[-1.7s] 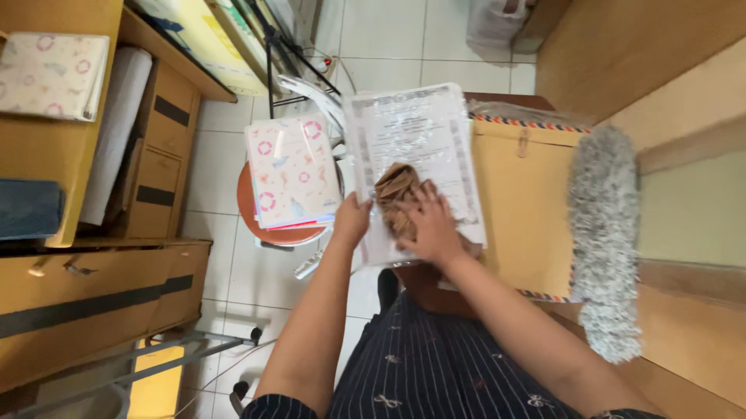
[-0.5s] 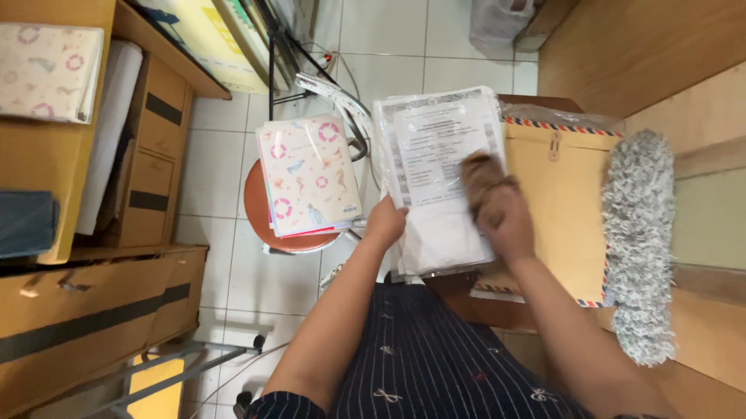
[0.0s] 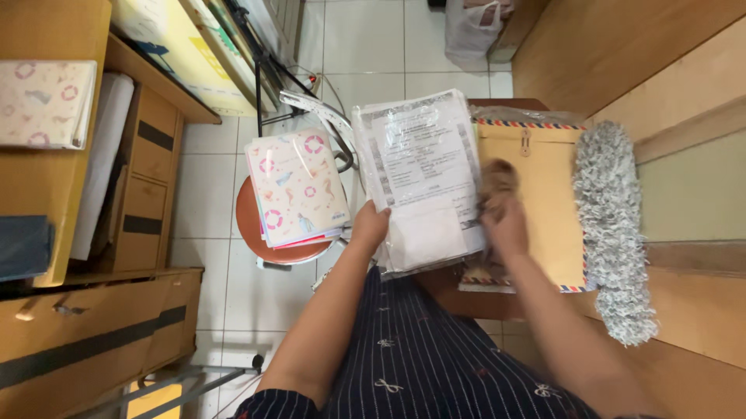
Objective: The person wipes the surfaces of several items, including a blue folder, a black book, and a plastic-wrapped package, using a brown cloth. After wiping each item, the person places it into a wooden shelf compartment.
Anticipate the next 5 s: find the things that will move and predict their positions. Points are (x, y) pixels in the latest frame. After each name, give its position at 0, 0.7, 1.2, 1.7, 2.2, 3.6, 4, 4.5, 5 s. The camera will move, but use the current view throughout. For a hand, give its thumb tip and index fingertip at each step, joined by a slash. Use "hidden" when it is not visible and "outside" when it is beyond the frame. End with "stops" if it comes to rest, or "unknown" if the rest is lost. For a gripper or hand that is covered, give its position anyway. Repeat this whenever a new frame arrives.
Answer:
plastic-wrapped documents: (420, 182) (469, 83) (423, 171) (426, 166) (420, 170) (332, 135) (126, 284) outside outside
brown cloth: (498, 186) (536, 187) (397, 190) (355, 210) (350, 201) (555, 189) stops
left hand: (388, 207)/(382, 204) (407, 159)/(426, 120) (415, 242)/(415, 236) (415, 247)/(419, 240) (417, 249)/(424, 237) (275, 215)/(271, 196) (132, 326)/(143, 309) outside outside
right hand: (485, 214)/(494, 204) (549, 175)/(567, 162) (418, 219)/(416, 193) (375, 223)/(361, 198) (373, 218)/(366, 201) (418, 153)/(419, 130) (249, 244)/(245, 228) (100, 270)/(94, 252) outside

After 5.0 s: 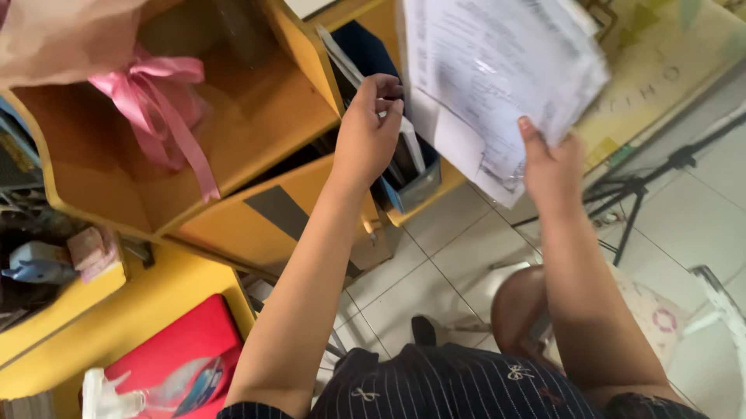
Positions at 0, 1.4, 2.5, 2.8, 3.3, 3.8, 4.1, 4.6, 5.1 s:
plastic-wrapped documents: (495, 81) (367, 40) (394, 106) (394, 106) hidden hidden hidden hidden hidden
left hand: (398, 104)/(395, 85) (415, 66)/(394, 79) (476, 252)/(472, 220) (601, 365)/(613, 327) outside outside outside outside outside
right hand: (523, 121)/(529, 111) (424, 136)/(417, 118) (509, 265)/(505, 245) (659, 410)/(667, 386) outside outside outside outside outside

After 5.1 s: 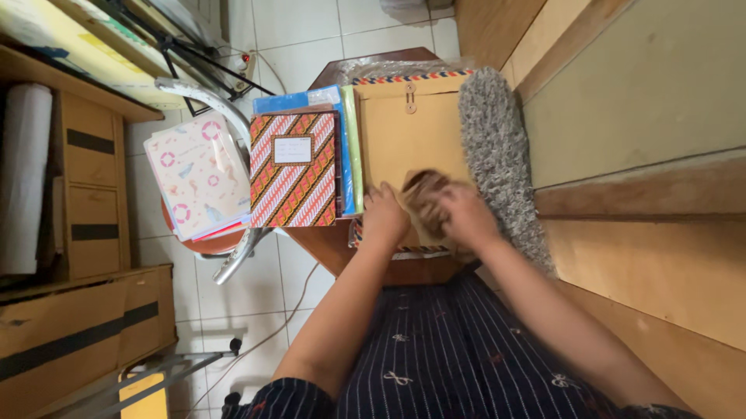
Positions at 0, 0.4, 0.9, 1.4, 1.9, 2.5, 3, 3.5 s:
brown cloth: (428, 200) (447, 172) (450, 175) (468, 171) (463, 176) (342, 159) (294, 145) (299, 175)
manila envelope with striped border: (414, 157) (414, 157) (414, 164) (423, 166) (433, 121) (288, 158) (280, 149) (296, 148)
left hand: (399, 208)/(383, 185) (381, 242)/(353, 227) (369, 236)/(364, 229) (402, 228)/(399, 214) (429, 198)/(418, 177) (267, 209)/(258, 192) (260, 191)/(254, 192) (279, 196)/(277, 212)
right hand: (449, 220)/(429, 194) (450, 201)/(446, 171) (451, 208)/(448, 177) (473, 203)/(474, 172) (461, 202)/(471, 171) (346, 184)/(333, 149) (275, 180)/(265, 157) (286, 202)/(280, 192)

